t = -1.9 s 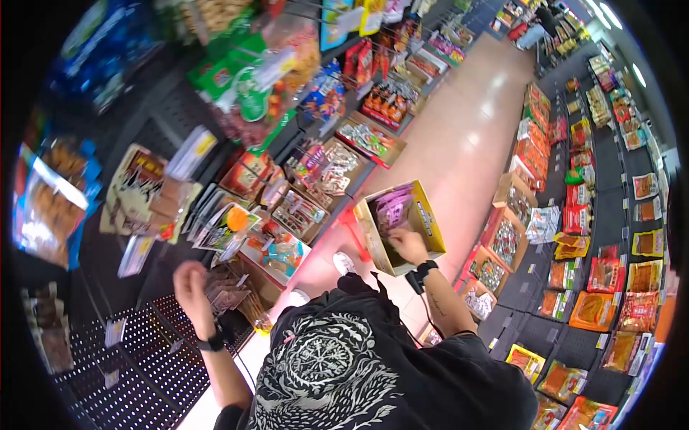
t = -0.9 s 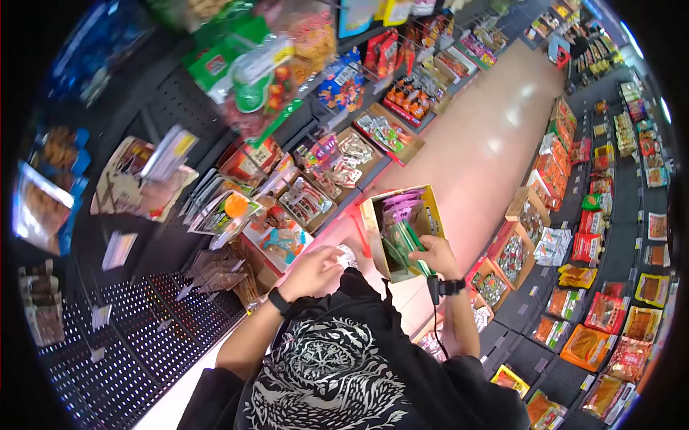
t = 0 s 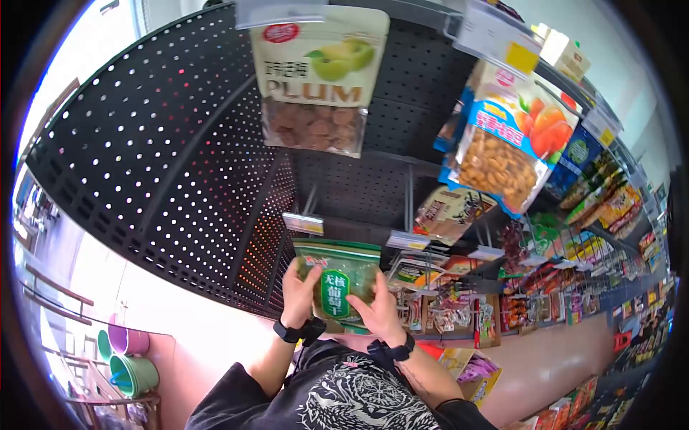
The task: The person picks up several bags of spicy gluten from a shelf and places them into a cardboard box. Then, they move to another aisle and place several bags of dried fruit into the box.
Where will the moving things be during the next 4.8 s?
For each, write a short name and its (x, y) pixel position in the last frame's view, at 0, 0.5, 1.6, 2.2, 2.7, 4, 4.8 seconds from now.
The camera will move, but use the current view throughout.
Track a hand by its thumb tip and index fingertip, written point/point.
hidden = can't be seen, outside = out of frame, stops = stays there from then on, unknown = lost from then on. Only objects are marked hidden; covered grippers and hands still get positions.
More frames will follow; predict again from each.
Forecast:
green raisin bags: (338, 284) (317, 253) hidden (328, 189) (328, 189) (328, 189) hidden
green raisin bags: hidden hidden hidden (447, 387) (500, 342) (307, 244) (327, 194)
left hand: (319, 267)/(319, 259) (298, 220)/(288, 208) (300, 189)/(295, 176) (438, 350)/(440, 345) (454, 351)/(460, 321) (299, 236)/(297, 228) (347, 268)/(346, 263)
right hand: (351, 298)/(371, 268) (328, 267)/(350, 237) (461, 387)/(465, 383) (451, 392)/(448, 394) (494, 362)/(492, 358) (307, 247)/(309, 224) (459, 386)/(460, 384)

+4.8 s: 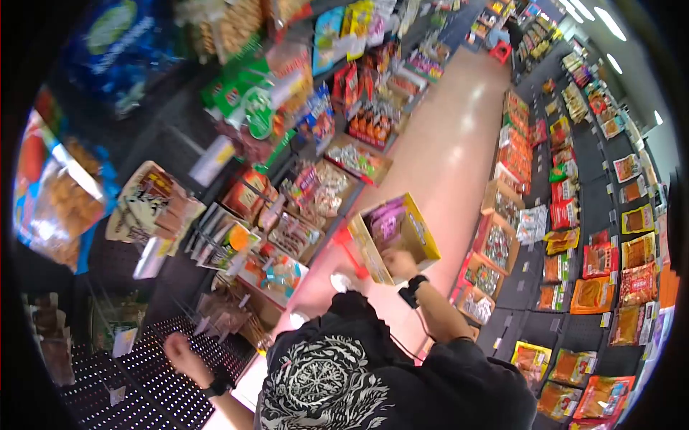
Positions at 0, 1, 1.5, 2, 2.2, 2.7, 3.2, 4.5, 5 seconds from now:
pink dried plum bags: (385, 224) (386, 224) (198, 344) (151, 341) (146, 335) (153, 342) (153, 334) (139, 265) (126, 269)
left hand: (178, 338)/(175, 335) (302, 302)/(294, 293) (205, 340)/(199, 329) (153, 344)/(147, 335) (149, 340)/(144, 330) (156, 347)/(151, 338) (157, 338)/(151, 328) (131, 275)/(128, 268) (212, 312)/(204, 302)
right hand: (383, 263)/(382, 258) (393, 223)/(394, 220) (203, 344)/(184, 342) (153, 347)/(136, 332) (145, 344)/(136, 329) (151, 351)/(140, 333) (152, 341)/(133, 322) (221, 302)/(210, 292) (392, 246)/(393, 239)

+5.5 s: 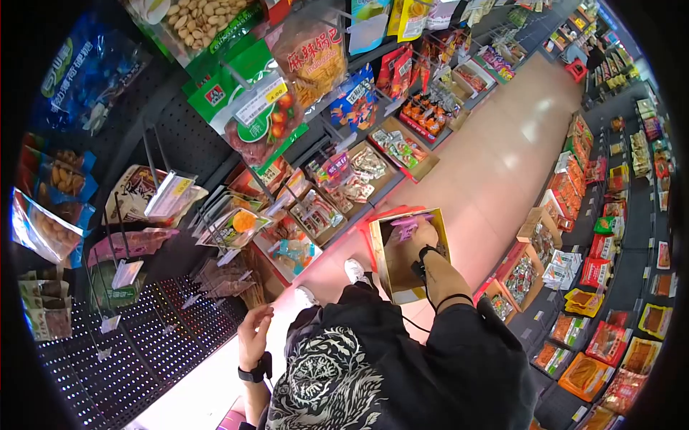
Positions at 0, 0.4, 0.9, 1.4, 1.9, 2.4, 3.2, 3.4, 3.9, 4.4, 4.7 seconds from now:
pink dried plum bags: (407, 227) (407, 234) (407, 237) (202, 339) (142, 308) (145, 300) (128, 263) (122, 253) (128, 250) stops
left hand: (268, 318)/(267, 308) (272, 318)/(272, 309) (253, 324)/(253, 313) (195, 351)/(182, 336) (143, 327)/(135, 313) (142, 318)/(137, 304) (124, 279)/(122, 266) (139, 282)/(131, 270) (229, 322)/(228, 314) (301, 333)/(301, 328) (303, 346)/(304, 341)
right hand: (414, 229)/(417, 219) (415, 231)/(416, 231) (427, 224)/(432, 225) (198, 347)/(195, 340) (142, 337)/(128, 317) (134, 321)/(123, 303) (115, 286)/(97, 266) (120, 279)/(103, 257) (355, 280)/(357, 272) (406, 276)/(410, 275) (396, 271)/(414, 257)

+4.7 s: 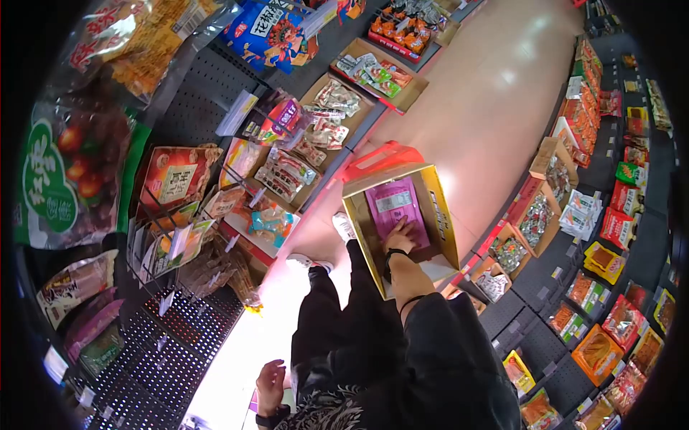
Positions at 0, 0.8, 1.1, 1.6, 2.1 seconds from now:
pink dried plum bags: (397, 214) (400, 246) (328, 357) (151, 412) (125, 400)
left hand: (281, 369)/(281, 362) (282, 360)/(279, 350) (259, 385)/(239, 362) (175, 387)/(170, 380) (145, 386)/(139, 380)
right hand: (387, 237)/(408, 218) (412, 232)/(418, 229) (365, 329)/(361, 318) (168, 419)/(145, 417) (131, 399)/(112, 393)

